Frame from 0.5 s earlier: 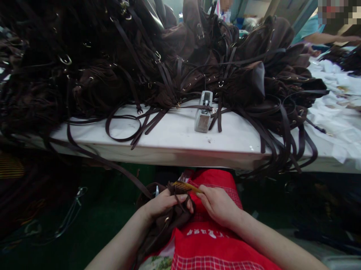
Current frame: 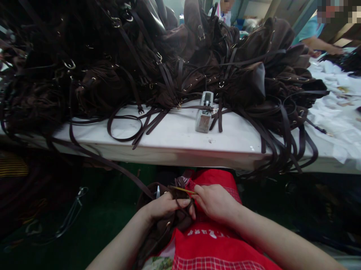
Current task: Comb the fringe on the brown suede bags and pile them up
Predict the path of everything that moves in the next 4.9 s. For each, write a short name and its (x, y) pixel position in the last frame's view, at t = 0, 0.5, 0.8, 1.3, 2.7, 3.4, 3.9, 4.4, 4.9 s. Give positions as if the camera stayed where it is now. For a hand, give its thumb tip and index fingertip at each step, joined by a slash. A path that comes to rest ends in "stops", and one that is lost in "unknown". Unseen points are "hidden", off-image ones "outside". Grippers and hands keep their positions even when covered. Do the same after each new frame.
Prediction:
yellow wide-tooth comb: (184, 191) (200, 164) (198, 159) (198, 153) (194, 173) (189, 178) (183, 182) (189, 182) (192, 178)
brown suede fringed bag: (165, 221) (152, 190) (146, 174) (165, 180) hidden (170, 216) stops
right hand: (194, 195)/(198, 198) (207, 173)/(206, 177) (195, 177)/(193, 175) (186, 174)/(189, 160) (200, 193)/(201, 191) (201, 181)/(199, 186) (190, 186)/(192, 186) (200, 185)/(199, 190) (200, 184)/(203, 187)

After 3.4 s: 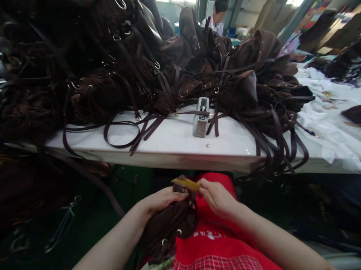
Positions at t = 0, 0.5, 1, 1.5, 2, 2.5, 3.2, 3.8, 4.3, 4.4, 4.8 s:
yellow wide-tooth comb: (187, 184) (181, 187) (187, 187) (190, 183) (189, 187) (192, 176) (196, 180) (186, 193) (185, 190) (195, 187) (197, 189)
left hand: (187, 197)/(192, 200) (193, 201)/(193, 217) (188, 199)/(191, 207) (190, 200)/(194, 213) (193, 200)/(197, 211) (192, 199)/(195, 210) (195, 205)/(196, 215) (193, 204)/(197, 216) (195, 203)/(198, 210) (193, 207)/(195, 212) (183, 196)/(187, 199)
right hand: (199, 186)/(197, 191) (188, 192)/(190, 192) (198, 190)/(198, 195) (198, 188)/(201, 192) (195, 191)/(198, 194) (200, 183)/(201, 188) (199, 182)/(203, 187) (195, 196)/(200, 198) (195, 191)/(198, 194) (198, 189)/(202, 194) (206, 193)/(205, 200)

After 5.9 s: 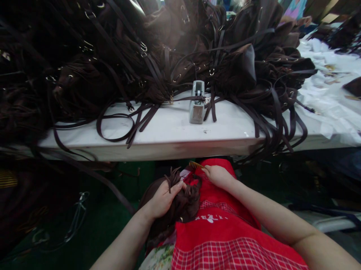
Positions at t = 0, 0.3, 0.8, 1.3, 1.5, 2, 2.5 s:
yellow wide-tooth comb: (196, 165) (190, 168) (189, 183) (193, 178) (198, 173) (206, 130) (182, 174)
brown suede fringed bag: (171, 208) (176, 205) (175, 204) (170, 205) (169, 204) (177, 198) (173, 198)
left hand: (184, 180)/(187, 191) (186, 181)/(188, 187) (182, 175)/(182, 178) (183, 176)/(187, 174) (187, 186)/(193, 182) (199, 182)/(199, 190) (191, 176)/(192, 174)
right hand: (202, 168)/(205, 172) (198, 187)/(189, 178) (197, 203)/(196, 196) (206, 190)/(207, 192) (211, 183)/(212, 185) (207, 149)/(204, 149) (195, 175)/(194, 174)

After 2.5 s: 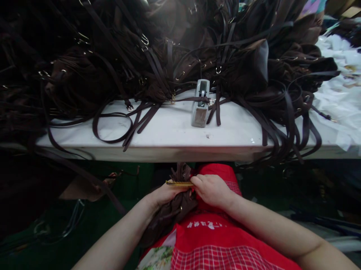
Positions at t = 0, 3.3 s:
brown suede fringed bag: (169, 212) (170, 223)
left hand: (190, 188)/(192, 185) (194, 202)/(196, 196)

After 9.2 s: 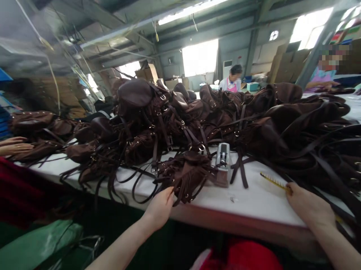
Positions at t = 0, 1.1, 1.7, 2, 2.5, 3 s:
yellow wide-tooth comb: hidden (223, 218) (216, 204) (220, 205) (225, 214) (213, 221)
brown suede fringed bag: (187, 174) (186, 207) (189, 212) (189, 212) (195, 230) (186, 243)
left hand: (174, 191)/(180, 190) (181, 230)/(181, 223) outside (196, 209)/(200, 191) (202, 204)/(191, 203) (197, 209)/(193, 210)

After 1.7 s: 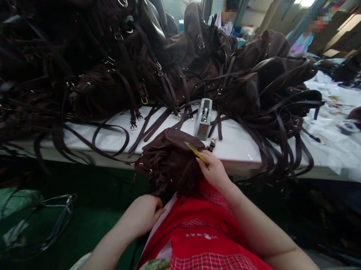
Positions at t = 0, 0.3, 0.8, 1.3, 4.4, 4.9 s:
yellow wide-tooth comb: (197, 153) (200, 153) (207, 158) (195, 165) (227, 183) hidden
brown suede fringed bag: (170, 161) (170, 162) (179, 173) (170, 184) (203, 215) (216, 206)
left hand: (167, 202)/(164, 211) (178, 158)/(182, 143) (187, 152)/(173, 153) (181, 157)/(176, 159) (222, 198)/(224, 189) (230, 183)/(231, 176)
right hand: (200, 161)/(193, 154) (197, 161)/(195, 159) (196, 177)/(201, 152) (189, 182)/(191, 174) (216, 212)/(206, 192) unknown

